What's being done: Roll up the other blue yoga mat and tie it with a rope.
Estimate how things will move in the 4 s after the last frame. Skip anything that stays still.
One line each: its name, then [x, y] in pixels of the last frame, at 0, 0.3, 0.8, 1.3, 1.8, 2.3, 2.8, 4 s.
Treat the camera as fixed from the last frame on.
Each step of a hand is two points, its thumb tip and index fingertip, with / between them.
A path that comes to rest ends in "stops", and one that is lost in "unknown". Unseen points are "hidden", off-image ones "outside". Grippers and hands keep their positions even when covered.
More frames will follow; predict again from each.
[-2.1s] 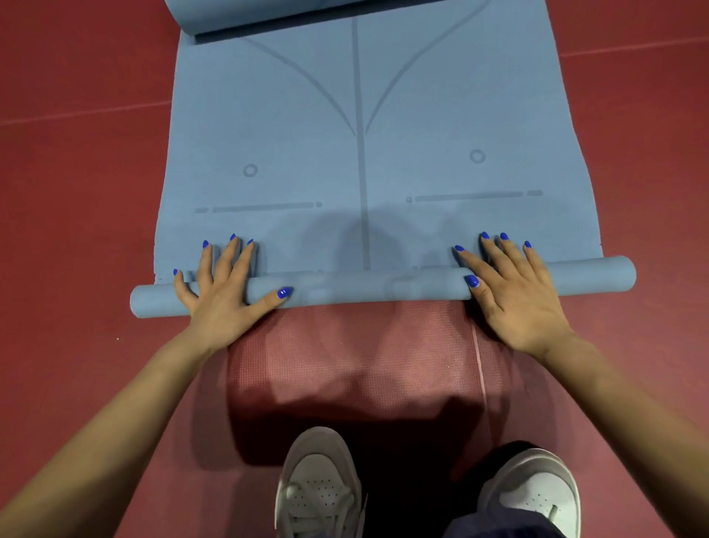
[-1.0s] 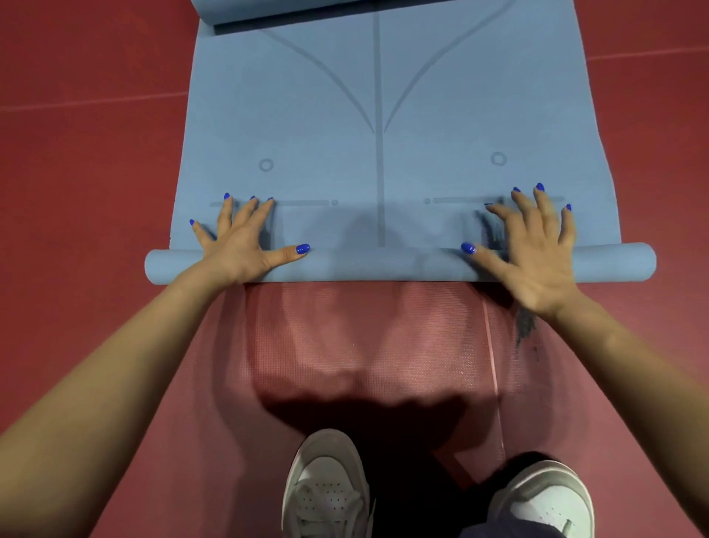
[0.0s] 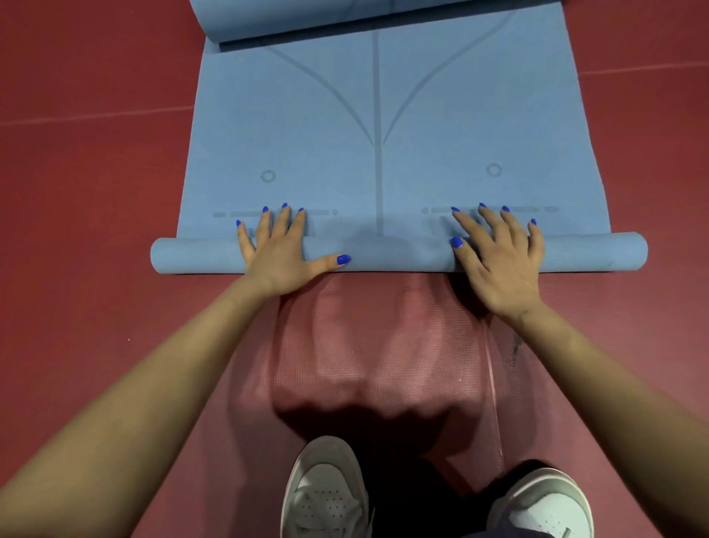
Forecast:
blue yoga mat: [390, 144] [391, 136] [384, 127] [384, 124] [386, 114] [384, 115] [393, 133] [402, 197]
left hand: [348, 258]/[301, 208] [348, 248]/[303, 204] [349, 242]/[319, 210] [363, 244]/[325, 189] [365, 230]/[334, 176] [337, 223]/[332, 189] [347, 288]/[339, 252] [345, 334]/[336, 315]
right hand: [456, 242]/[454, 214] [444, 284]/[466, 227] [430, 269]/[447, 204] [436, 229]/[445, 188] [446, 230]/[458, 190] [432, 217]/[452, 182] [440, 275]/[461, 251] [443, 340]/[464, 290]

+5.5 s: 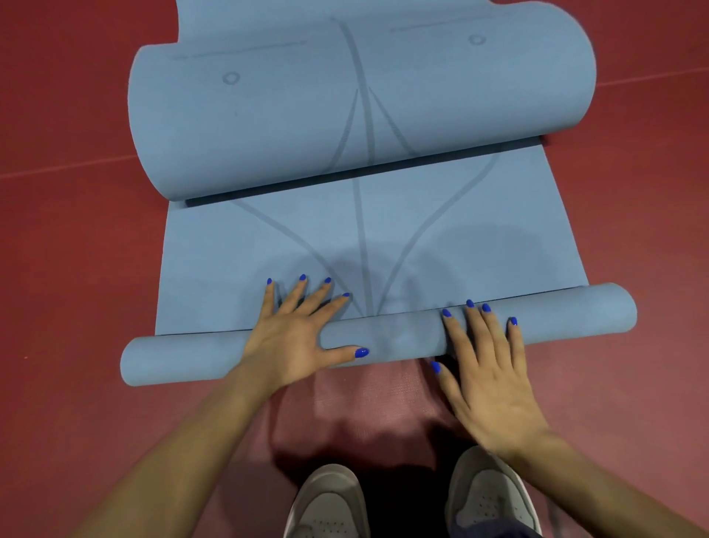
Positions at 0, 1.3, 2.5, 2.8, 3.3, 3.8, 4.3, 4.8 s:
blue yoga mat: [368, 194] [366, 164] [364, 152] [377, 193] [385, 243] [387, 243] [382, 239] [366, 199]
left hand: [361, 350]/[347, 285] [343, 304]/[313, 256] [308, 292]/[296, 235] [310, 356]/[303, 291] [329, 438]/[315, 364] [335, 374]/[318, 347] [331, 349]/[311, 309] [317, 279]/[301, 225]
right hand: [439, 351]/[451, 310] [407, 299]/[438, 237] [425, 280]/[409, 223] [448, 358]/[425, 291] [473, 439]/[437, 357] [462, 410]/[423, 334] [434, 382]/[430, 343] [429, 304]/[436, 272]

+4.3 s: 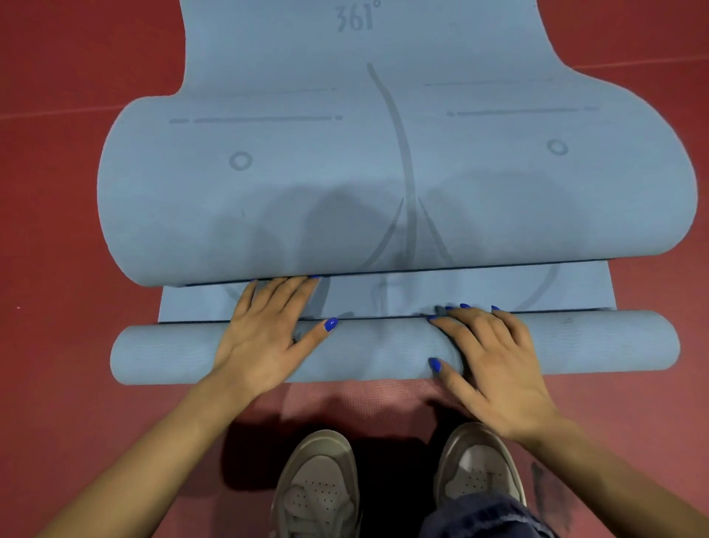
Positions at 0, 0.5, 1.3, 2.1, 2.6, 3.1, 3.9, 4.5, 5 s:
blue yoga mat: [392, 209] [379, 164] [394, 163] [404, 147] [404, 146] [404, 152] [400, 204] [397, 244] [395, 279]
left hand: [332, 318]/[313, 278] [322, 247]/[309, 186] [346, 311]/[317, 247] [349, 314]/[326, 210] [346, 315]/[323, 249] [345, 322]/[334, 235] [375, 353]/[349, 313] [378, 389]/[353, 384] [362, 460]/[346, 442]
right hand: [435, 357]/[432, 319] [436, 280]/[445, 247] [442, 243]/[450, 237] [447, 231]/[461, 246] [440, 247]/[455, 254] [425, 262]/[436, 241] [433, 382]/[453, 325] [450, 409]/[441, 383] [495, 492]/[463, 477]

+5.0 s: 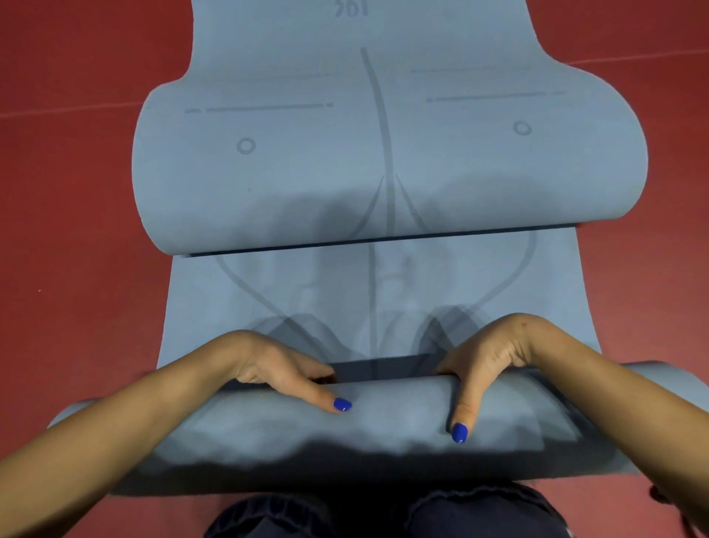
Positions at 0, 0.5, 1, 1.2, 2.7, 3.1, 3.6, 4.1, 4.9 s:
blue yoga mat: [379, 261] outside hidden [362, 66] [404, 176] [393, 166] [391, 180] [392, 41] [365, 151]

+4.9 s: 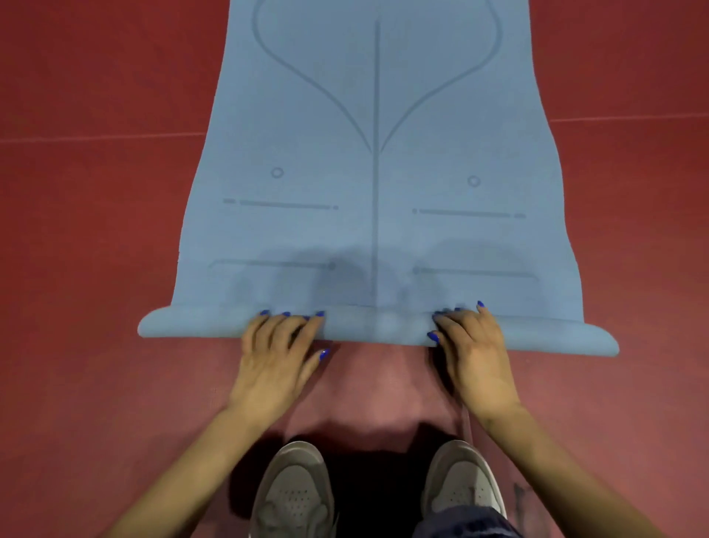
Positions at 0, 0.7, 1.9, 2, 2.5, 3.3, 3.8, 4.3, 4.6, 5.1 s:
blue yoga mat: [379, 194] [377, 205] [380, 172] [382, 170] [378, 183] [378, 207] [376, 214] [372, 206] stops
left hand: [324, 343]/[312, 312] [363, 338]/[334, 340] [351, 333]/[334, 351] [351, 329]/[336, 342] [353, 318]/[342, 300] [383, 332]/[364, 268] [386, 332]/[365, 269] [397, 346]/[389, 328] stops
right hand: [439, 328]/[438, 319] [415, 354]/[417, 343] [386, 352]/[394, 359] [386, 353]/[397, 348] [394, 330]/[399, 338] [442, 322]/[445, 326] [436, 330]/[463, 340] [433, 322]/[460, 333] [477, 346]/[470, 333] [479, 334]/[504, 338]

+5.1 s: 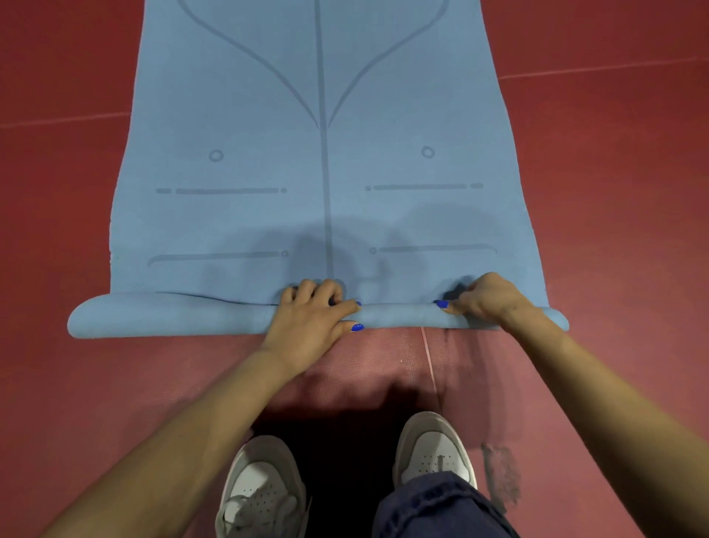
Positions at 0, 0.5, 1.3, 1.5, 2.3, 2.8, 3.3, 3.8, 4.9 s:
left hand: [356, 321]/[350, 308] [355, 320]/[348, 308] [356, 317]/[348, 304] [358, 317]/[348, 306] [316, 289]/[304, 299] [248, 292]/[231, 310] [249, 299]/[230, 292] [204, 296]/[186, 298] [220, 282]/[212, 288]
right hand: [440, 304]/[466, 305] [447, 298]/[474, 305] [497, 316]/[485, 306] [494, 327]/[485, 318] [398, 294]/[477, 275] [395, 296]/[477, 277] [396, 294]/[477, 275] [400, 295]/[471, 270] [426, 229]/[457, 200]

